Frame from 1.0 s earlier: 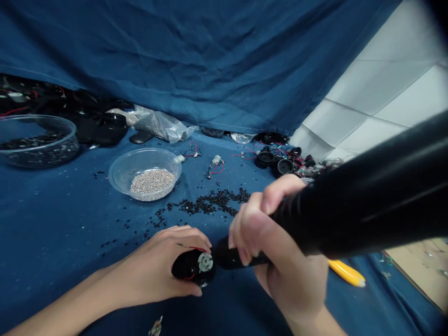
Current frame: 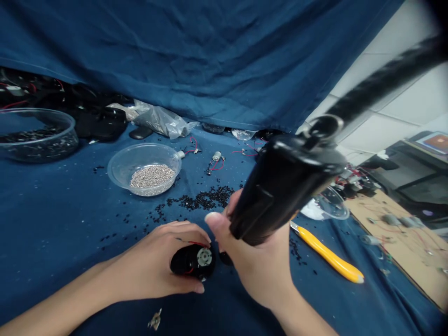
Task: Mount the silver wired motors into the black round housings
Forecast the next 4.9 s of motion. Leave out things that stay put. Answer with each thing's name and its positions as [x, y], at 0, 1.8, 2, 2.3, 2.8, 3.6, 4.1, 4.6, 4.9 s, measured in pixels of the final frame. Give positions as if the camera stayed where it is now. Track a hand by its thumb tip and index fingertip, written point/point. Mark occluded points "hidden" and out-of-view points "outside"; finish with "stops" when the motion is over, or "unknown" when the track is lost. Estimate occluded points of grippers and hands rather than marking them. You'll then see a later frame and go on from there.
black electric screwdriver: [270, 198] [257, 207] [252, 201] [238, 204] [253, 205] [223, 205] [360, 194] [343, 205] [317, 202]
black round housing with wired motor: [193, 262] hidden [187, 267] [195, 271] [198, 273] [194, 278] [198, 262] [196, 242] [195, 232]
right hand: [203, 218]/[226, 220] [180, 256]/[198, 245] [183, 241]/[206, 231] [180, 245]/[206, 240] [181, 242]/[205, 234] [163, 256]/[195, 236] [277, 186]/[284, 197] [317, 204]/[304, 212] [285, 207]/[280, 212]

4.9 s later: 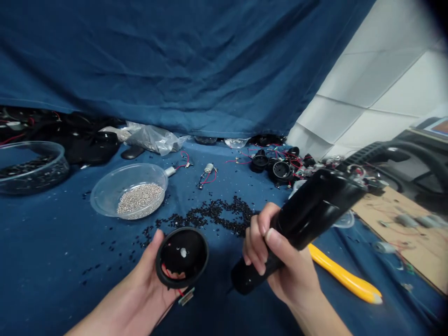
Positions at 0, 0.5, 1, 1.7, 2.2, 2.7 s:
black electric screwdriver: [298, 224] [292, 220] [279, 226] [286, 231] [288, 234] [289, 237]
left hand: [154, 235]/[185, 236] [161, 228]/[187, 239] [160, 232]/[181, 236] [170, 228]/[193, 233] unknown
right hand: [262, 232]/[262, 236] [264, 230]/[266, 235] [256, 230]/[261, 237] [274, 238]/[276, 241] [273, 235]/[275, 239] [277, 245]/[278, 244]

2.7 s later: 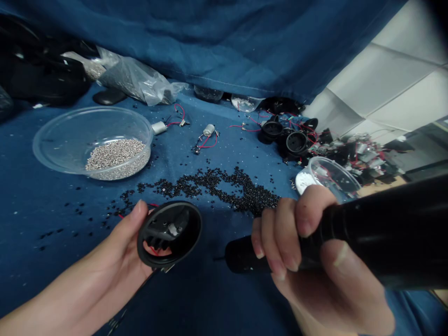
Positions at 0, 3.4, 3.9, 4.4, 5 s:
black round housing with wired motor: [170, 234] [189, 260] [199, 275] [160, 309] [160, 309]
left hand: [133, 204]/[165, 217] [165, 230]/[183, 244] [184, 230]/[199, 288] [133, 202]/[127, 203] [94, 199]/[199, 223]

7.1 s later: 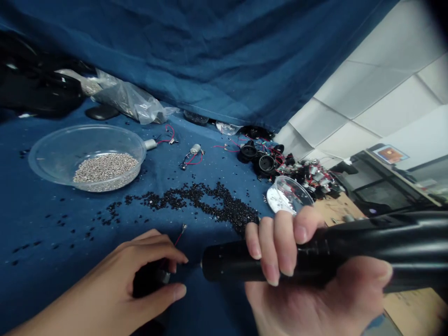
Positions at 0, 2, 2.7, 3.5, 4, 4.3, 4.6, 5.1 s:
black electric screwdriver: [326, 254] [342, 249] [319, 250] [312, 247] [325, 239] [333, 245] [378, 265] [369, 297]
black round housing with wired motor: [152, 278] [152, 278] [152, 278] [152, 278] [152, 278] [152, 278] [166, 289] [160, 313]
right hand: [396, 248]/[303, 246] [374, 243]/[316, 243] [384, 246]/[308, 245] [374, 243]/[308, 239] [376, 226]/[318, 231] [391, 237]/[323, 233] outside/[365, 248] unknown

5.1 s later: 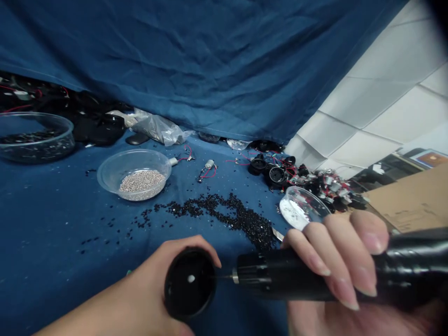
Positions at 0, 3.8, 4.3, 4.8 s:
black electric screwdriver: [350, 271] hidden [280, 236] [254, 244]

